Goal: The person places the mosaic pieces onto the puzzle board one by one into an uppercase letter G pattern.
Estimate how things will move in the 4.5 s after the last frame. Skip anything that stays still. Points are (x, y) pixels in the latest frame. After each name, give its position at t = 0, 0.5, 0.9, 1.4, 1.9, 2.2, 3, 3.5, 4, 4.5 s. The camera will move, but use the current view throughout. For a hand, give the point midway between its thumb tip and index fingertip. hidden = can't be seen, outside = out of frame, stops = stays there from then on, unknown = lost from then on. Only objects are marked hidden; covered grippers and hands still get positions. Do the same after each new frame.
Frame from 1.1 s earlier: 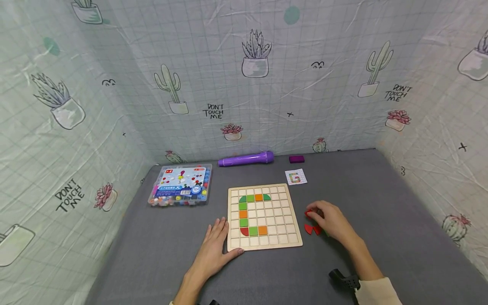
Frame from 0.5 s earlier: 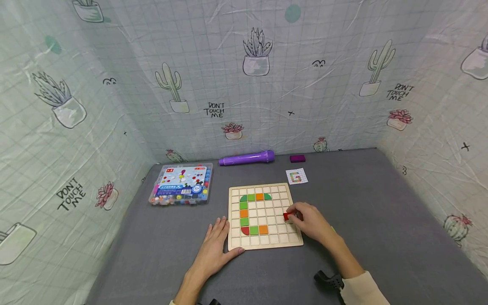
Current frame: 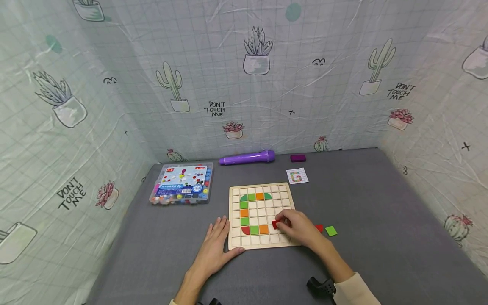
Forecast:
green square mosaic piece: (331, 230) (331, 230) (331, 230) (331, 230) (331, 230) (331, 230) (331, 230) (333, 229) (331, 223) (311, 213)
right hand: (275, 224) (272, 229) (270, 229) (273, 227) (289, 222) (299, 221) (324, 230) (328, 232) (326, 225) (309, 215)

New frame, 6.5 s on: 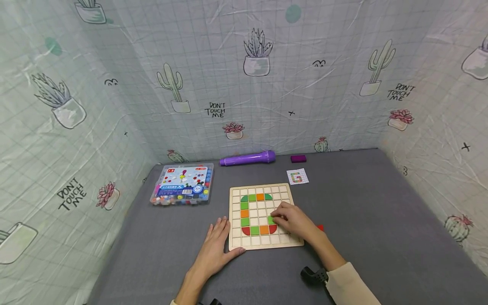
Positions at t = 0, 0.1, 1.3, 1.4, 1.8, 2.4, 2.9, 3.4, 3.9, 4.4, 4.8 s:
red quarter-circle mosaic piece: hidden hidden hidden hidden (310, 228) (311, 220) (296, 213) (279, 208) (270, 210) stops
right hand: (271, 220) (271, 219) (301, 222) (303, 224) (307, 230) (304, 223) (293, 215) (276, 211) (269, 210) stops

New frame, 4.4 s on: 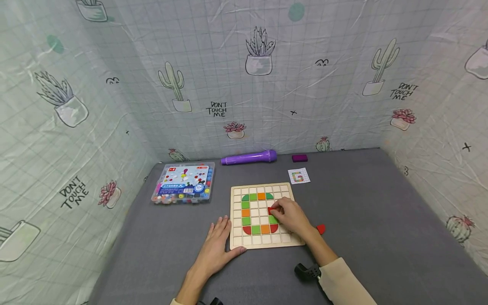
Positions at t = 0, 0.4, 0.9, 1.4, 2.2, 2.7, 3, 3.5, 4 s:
red quarter-circle mosaic piece: (322, 229) (322, 229) (322, 229) (322, 229) (322, 229) (322, 229) (320, 225) (313, 219) (297, 210)
right hand: (270, 212) (270, 213) (280, 209) (295, 214) (314, 227) (319, 232) (319, 229) (310, 221) (293, 213)

